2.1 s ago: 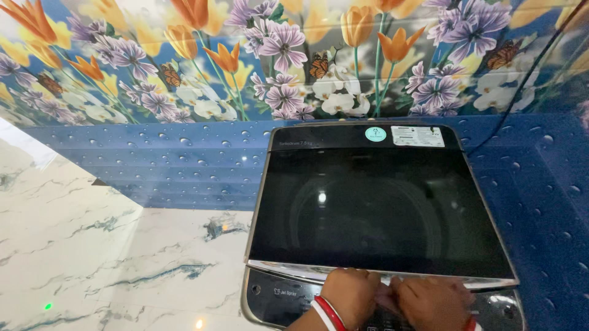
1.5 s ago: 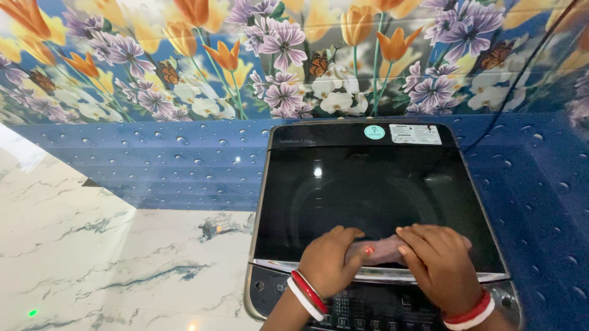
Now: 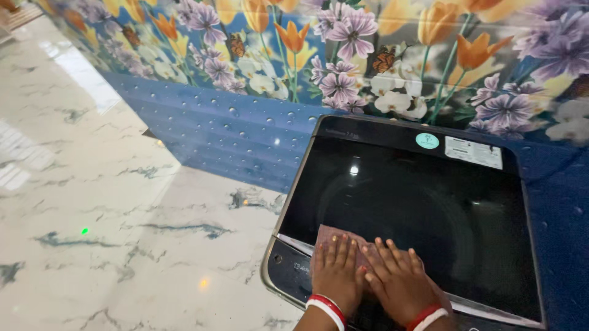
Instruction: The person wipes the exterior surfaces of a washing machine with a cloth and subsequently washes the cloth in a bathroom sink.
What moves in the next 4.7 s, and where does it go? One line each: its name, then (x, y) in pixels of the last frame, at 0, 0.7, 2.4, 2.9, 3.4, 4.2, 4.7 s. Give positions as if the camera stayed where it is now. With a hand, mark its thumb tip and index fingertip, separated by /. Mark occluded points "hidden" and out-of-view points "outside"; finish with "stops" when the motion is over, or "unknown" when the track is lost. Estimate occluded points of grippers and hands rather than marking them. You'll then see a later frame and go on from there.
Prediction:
pink cleaning cloth: (361, 262) (309, 253) (311, 269) (320, 247) (319, 251) (306, 290) (314, 178)
left hand: (362, 268)/(352, 241) (310, 254)/(290, 235) (313, 270)/(309, 251) (327, 257)/(323, 241) (327, 270)/(325, 247) (319, 296)/(322, 278) (318, 186)/(323, 174)
right hand: (369, 278)/(368, 248) (315, 258)/(305, 232) (272, 269)/(277, 254) (289, 238)/(299, 230) (288, 239)/(298, 225) (279, 278)/(294, 262) (293, 179)/(303, 165)

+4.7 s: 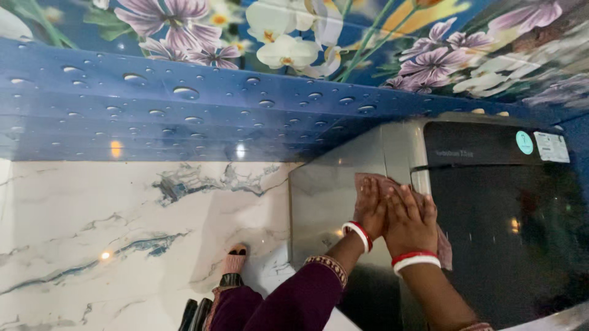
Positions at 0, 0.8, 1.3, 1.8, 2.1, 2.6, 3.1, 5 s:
pink cleaning cloth: (396, 210) (396, 172) (366, 237) (351, 291) (353, 257) (350, 290) (383, 179) (344, 217)
left hand: (383, 209)/(378, 186) (380, 165)/(371, 151) (365, 226)/(351, 211) (348, 282)/(339, 263) (355, 257)/(346, 239) (353, 282)/(342, 268) (384, 181)/(379, 160) (336, 225)/(335, 212)
right hand: (389, 227)/(388, 198) (385, 169)/(386, 146) (359, 253)/(364, 228) (342, 297)/(349, 275) (342, 296)/(358, 268) (352, 312)/(356, 287) (364, 202)/(380, 187) (333, 224)/(336, 202)

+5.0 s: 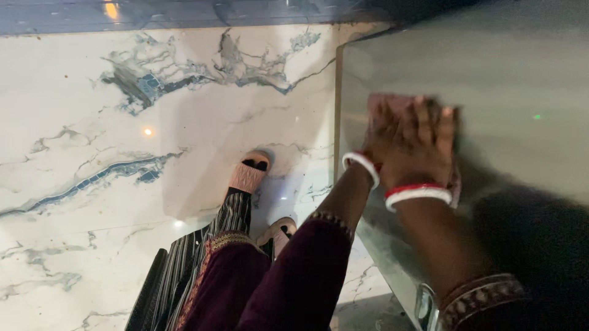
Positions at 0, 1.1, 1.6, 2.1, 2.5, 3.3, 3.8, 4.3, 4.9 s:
pink cleaning cloth: (412, 138) (408, 127) (371, 195) (382, 248) (395, 244) outside outside outside outside
left hand: (396, 146)/(397, 125) (389, 116)/(390, 106) (373, 191)/(369, 164) (382, 248)/(383, 224) (383, 213)/(373, 198) outside outside outside outside
right hand: (390, 158)/(401, 114) (377, 148)/(385, 105) (349, 198)/(358, 166) (363, 263)/(375, 225) (381, 260)/(393, 224) outside outside outside outside

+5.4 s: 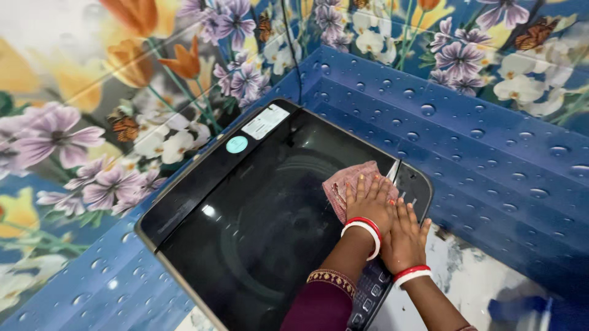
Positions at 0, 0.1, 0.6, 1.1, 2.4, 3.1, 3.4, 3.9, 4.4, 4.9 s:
pink cleaning cloth: (359, 191) (361, 184) (380, 163) (371, 162) (351, 143) (331, 145) (308, 138) (309, 160) (311, 144) (313, 127)
left hand: (390, 200)/(386, 178) (394, 195)/(391, 175) (411, 169)/(405, 152) (406, 158)/(390, 149) (394, 130)/(370, 115) (359, 140)/(338, 138) (339, 125)/(321, 123) (314, 173)/(305, 169) (306, 141)/(291, 144) (318, 115)/(296, 107)
right hand: (386, 231)/(392, 201) (389, 227)/(396, 197) (407, 197)/(413, 170) (407, 186)/(404, 162) (366, 155)/(353, 161) (345, 155)/(334, 159) (338, 161)/(327, 164) (326, 156)/(318, 156) (325, 155)/(317, 155) (324, 149)/(316, 149)

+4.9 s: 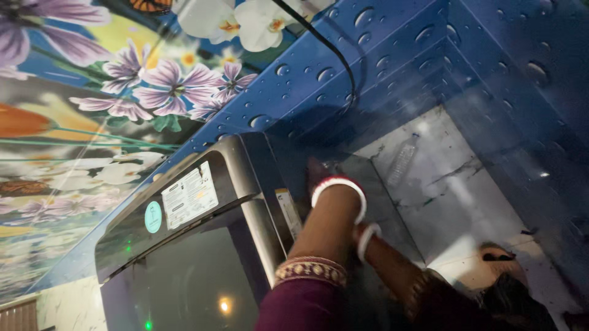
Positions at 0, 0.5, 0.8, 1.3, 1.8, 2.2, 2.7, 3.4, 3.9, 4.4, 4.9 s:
pink cleaning cloth: (322, 175) (268, 246) outside (238, 274) outside (231, 310) (259, 317) (220, 255) (238, 285) (227, 283) outside
left hand: (317, 178)/(282, 148) (329, 275)/(278, 236) (331, 315)/(296, 306) (229, 279)/(227, 254) outside (208, 313)/(221, 302) (266, 318)/(240, 301) (208, 235)/(188, 247) (254, 257)/(227, 271) (208, 284)/(195, 294) outside
right hand: (333, 215)/(332, 196) (325, 256)/(322, 228) outside (251, 300)/(225, 263) outside (252, 320)/(222, 286) (282, 322)/(248, 302) (242, 231)/(213, 222) (258, 265)/(220, 264) (235, 267)/(204, 266) (237, 326)/(206, 324)

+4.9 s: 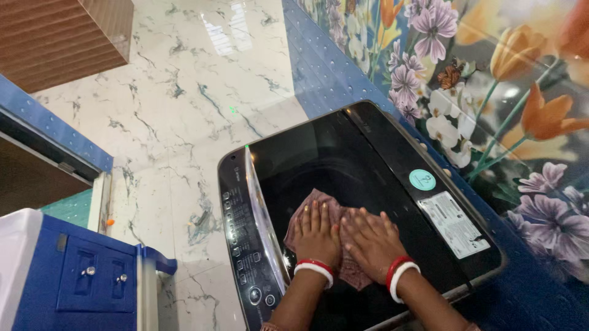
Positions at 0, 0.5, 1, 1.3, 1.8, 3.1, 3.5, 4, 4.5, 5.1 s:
pink cleaning cloth: (333, 239) (323, 261) (308, 236) (314, 247) (325, 273) (414, 231) (415, 221) (434, 249) (415, 211) (405, 194)
left hand: (336, 226)/(324, 204) (330, 254)/(319, 225) (315, 225)/(308, 200) (322, 241)/(318, 213) (334, 269)/(320, 238) (420, 225)/(406, 199) (403, 208)/(388, 204) (422, 249)/(404, 222) (404, 206)/(387, 185) (401, 191)/(383, 167)
right hand: (348, 246)/(346, 217) (334, 277)/(333, 244) (320, 247)/(323, 220) (322, 263)/(330, 234) (340, 293)/(342, 257) (432, 248)/(430, 214) (430, 221)/(418, 197) (449, 258)/(438, 225) (424, 218)/(416, 190) (414, 198)/(409, 172)

